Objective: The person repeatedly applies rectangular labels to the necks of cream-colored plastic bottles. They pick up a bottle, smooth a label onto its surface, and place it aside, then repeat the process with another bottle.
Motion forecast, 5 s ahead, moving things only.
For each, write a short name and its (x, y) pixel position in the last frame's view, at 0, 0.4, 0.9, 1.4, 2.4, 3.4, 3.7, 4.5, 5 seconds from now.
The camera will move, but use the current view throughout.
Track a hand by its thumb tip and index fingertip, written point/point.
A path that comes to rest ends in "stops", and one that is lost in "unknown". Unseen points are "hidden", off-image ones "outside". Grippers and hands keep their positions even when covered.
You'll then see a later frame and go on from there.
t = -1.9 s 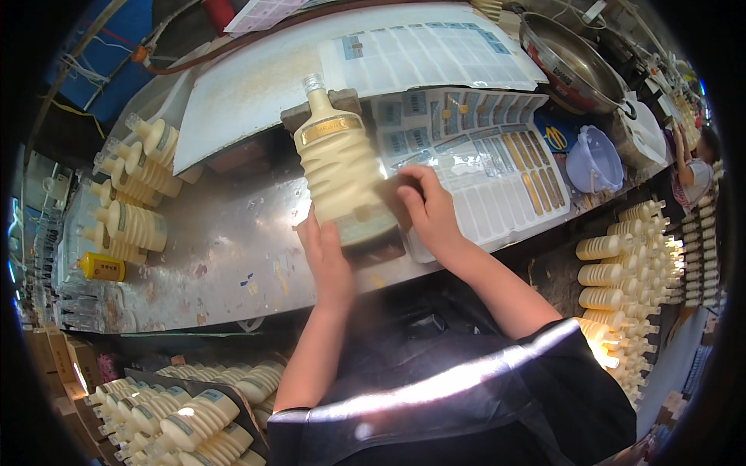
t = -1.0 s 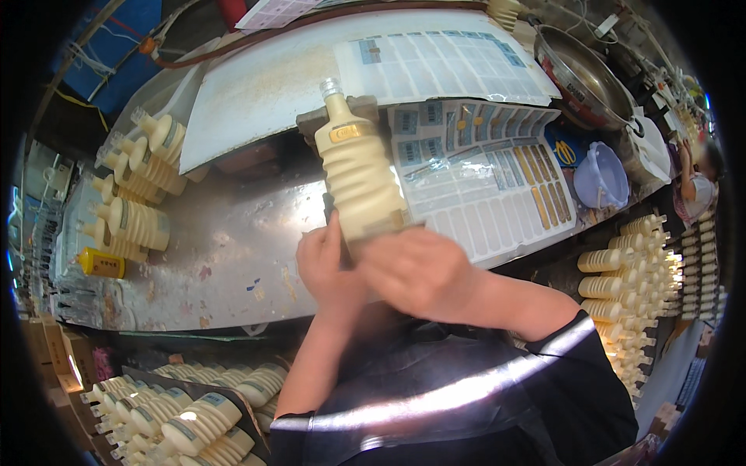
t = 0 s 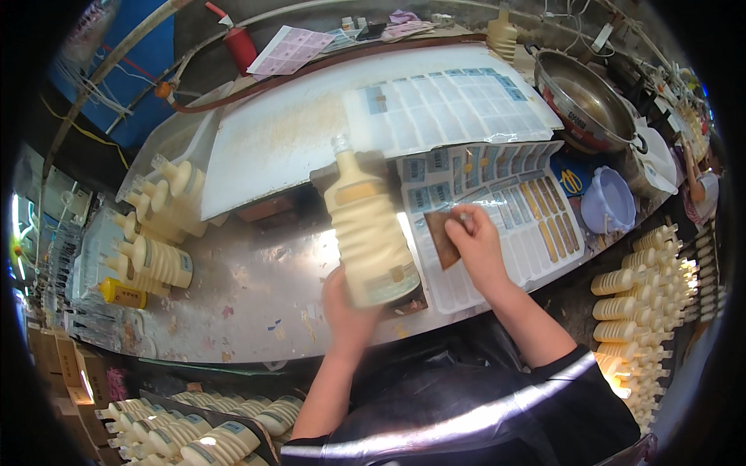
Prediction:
brown flat scraper: (444, 236) (368, 191) (428, 204) (475, 280) (505, 284) (504, 327) (484, 340) (414, 232) (421, 224)
narrow grey-blue strip label: hidden hidden hidden (510, 214) (505, 215) (491, 277) (460, 272) (354, 195) (356, 196)
left hand: (383, 292)/(349, 265) (382, 295)/(349, 266) (377, 294)/(344, 261) (390, 287)/(355, 248) (398, 300)/(377, 264) (482, 304)/(477, 280) (444, 274)/(444, 266) (334, 210)/(333, 215) (335, 203)/(331, 201)
right hand: (446, 224)/(445, 213) (382, 184)/(380, 167) (430, 180)/(420, 181) (458, 236)/(459, 244) (507, 258)/(505, 231) (491, 285)/(478, 289) (461, 293)/(450, 268) (379, 188)/(387, 194) (385, 185)/(393, 191)

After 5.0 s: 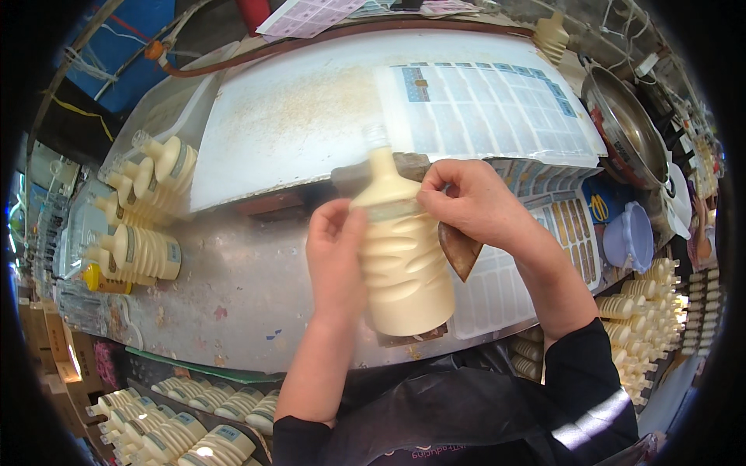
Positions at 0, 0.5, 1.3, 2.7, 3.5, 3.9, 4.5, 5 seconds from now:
brown flat scraper: (459, 250) (457, 243) (449, 256) (461, 274) (471, 273) (462, 279) (476, 271) (476, 252)
narrow grey-blue strip label: (390, 211) (390, 209) (389, 209) (394, 233) (395, 231) (399, 234) (397, 231) (402, 222)
left hand: (357, 209)/(351, 204) (351, 211)/(346, 202) (347, 209)/(344, 198) (340, 236)/(350, 212) (335, 232)/(350, 210) (353, 233)/(354, 213) (342, 235)/(354, 211) (357, 231)/(362, 207)
right hand: (424, 198)/(430, 204) (424, 193)/(432, 199) (412, 198)/(417, 192) (424, 206)/(433, 204) (439, 202)/(437, 206) (428, 209)/(435, 206) (454, 204)/(435, 202) (449, 195)/(436, 197)

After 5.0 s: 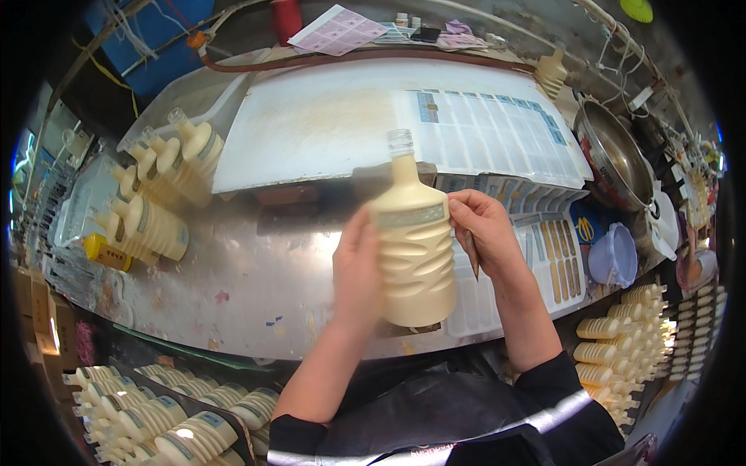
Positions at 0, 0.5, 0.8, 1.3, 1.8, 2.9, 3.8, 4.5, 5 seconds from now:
brown flat scraper: (471, 252) (463, 240) (457, 244) (456, 244) (459, 244) (449, 252) (445, 249) (447, 216) (406, 201)
narrow grey-blue strip label: (410, 217) (408, 206) (408, 207) (408, 206) (409, 207) (396, 209) (397, 206) (404, 205) hidden
left hand: (369, 225)/(374, 206) (367, 209)/(373, 198) (377, 201)/(376, 195) (374, 202)/(376, 196) (372, 207)/(377, 197) (361, 202)/(364, 198) (361, 201)/(362, 195) (404, 252)/(372, 205) (409, 242)/(385, 210)
right hand: (451, 200)/(439, 203) (442, 194)/(431, 197) (434, 196)/(429, 196) (432, 197)/(429, 196) (437, 198)/(432, 199) (424, 195)/(417, 192) (427, 194)/(420, 195) (445, 204)/(447, 186) (384, 243)/(382, 234)

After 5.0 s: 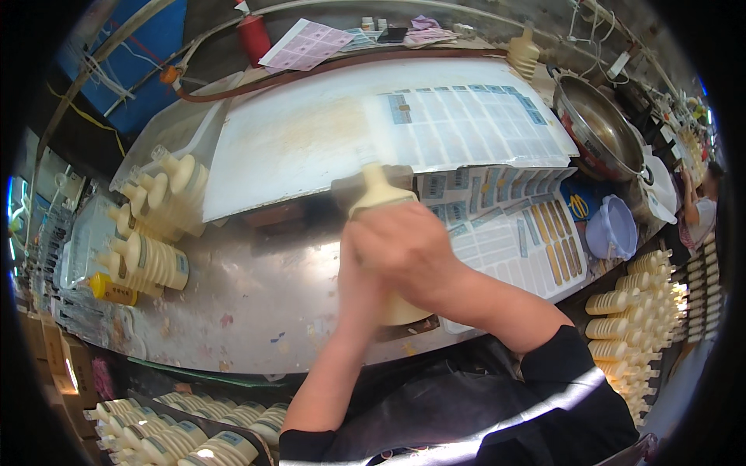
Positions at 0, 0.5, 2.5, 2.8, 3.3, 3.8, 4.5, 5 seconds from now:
brown flat scraper: (382, 207) (344, 197) (382, 171) (408, 173) (401, 175) (389, 172) (396, 171) (412, 171)
left hand: (394, 246)/(368, 217) (375, 238)/(355, 218) (396, 226)/(351, 205) (377, 209)/(356, 207) (384, 249)/(347, 210) (412, 266)/(352, 223) (423, 263)/(368, 213) (412, 263)/(344, 214)
right hand: (367, 251)/(363, 243) (359, 200)/(360, 189) (388, 173)/(383, 145) (414, 167)/(412, 142) (414, 173)/(413, 146) (401, 168)/(396, 143) (400, 170)/(401, 143) (421, 173)/(422, 146)

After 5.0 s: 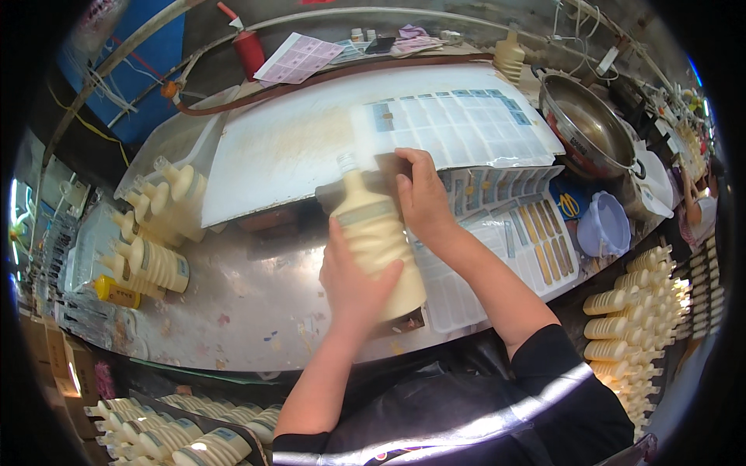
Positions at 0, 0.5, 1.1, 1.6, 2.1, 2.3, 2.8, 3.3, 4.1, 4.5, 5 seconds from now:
brown flat scraper: (393, 176) (401, 194) (410, 216) (381, 226) (407, 182) (447, 184) (526, 190) (512, 224) (451, 334) (435, 333) (434, 335)
narrow grey-blue strip label: (365, 213) (365, 212) (365, 211) (359, 212) (363, 217) (357, 223) (353, 225) (355, 214) (361, 206) stops
blue barcode label: (520, 118) (520, 118) (520, 118) (520, 118) (520, 118) (520, 118) (516, 130) (503, 186) (390, 301) stops
left hand: (395, 265)/(330, 219) (383, 257)/(345, 232) (393, 261)/(336, 212) (383, 265)/(325, 225) (389, 291)/(339, 248) (389, 294)/(336, 252) (384, 299)/(330, 256) (374, 310)/(335, 278) (375, 295)/(343, 268) (381, 297)/(341, 268) (376, 301)/(341, 270)
right hand: (401, 178)/(401, 152) (338, 259)/(334, 250) (415, 202)/(417, 191) (395, 237)/(388, 222) (396, 142)/(394, 135) (409, 126)/(407, 125) (524, 153)/(518, 147) (502, 188)/(502, 182) (424, 303)/(423, 277) (400, 298)/(416, 261) (399, 298)/(415, 262)

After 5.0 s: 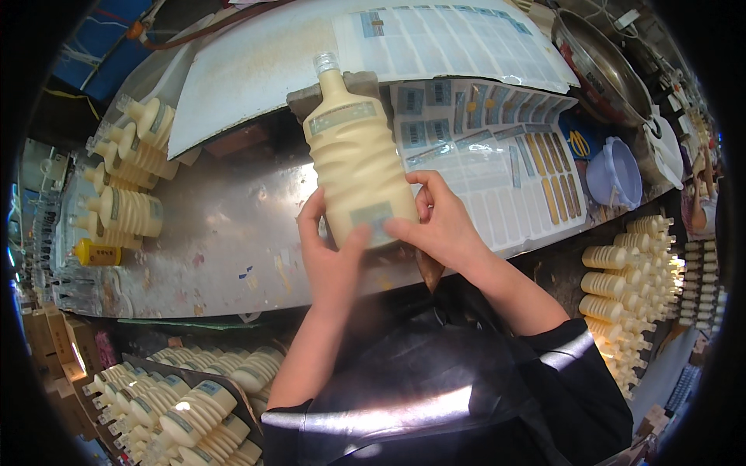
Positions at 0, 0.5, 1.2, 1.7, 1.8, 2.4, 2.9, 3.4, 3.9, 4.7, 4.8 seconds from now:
brown flat scraper: (429, 269) (430, 267) (434, 230) (372, 221) (374, 253) (416, 186) (372, 252) (431, 196) (385, 216) (372, 231) (369, 242)
narrow grey-blue strip label: (343, 116) (343, 117) (345, 115) (346, 114) (346, 115) (344, 117) (346, 115) (345, 116) (347, 117) (367, 114) (370, 116)
left hand: (362, 227)/(321, 191) (365, 229)/(323, 191) (377, 230)/(326, 188) (334, 218)/(324, 188) (314, 213)/(324, 186) (338, 210)/(318, 185) (306, 215)/(323, 194) (347, 211)/(317, 185) (347, 206)/(315, 180) (334, 85)/(318, 64) (340, 77)/(323, 60)
right hand: (389, 224)/(408, 183) (389, 223)/(409, 181) (416, 189)/(411, 178) (393, 245)/(379, 232) (384, 279)/(370, 266) (417, 201)/(417, 171) (374, 281)/(353, 269) (423, 198)/(432, 173) (384, 217)/(393, 197) (379, 272)/(361, 259) (373, 281)/(359, 271)

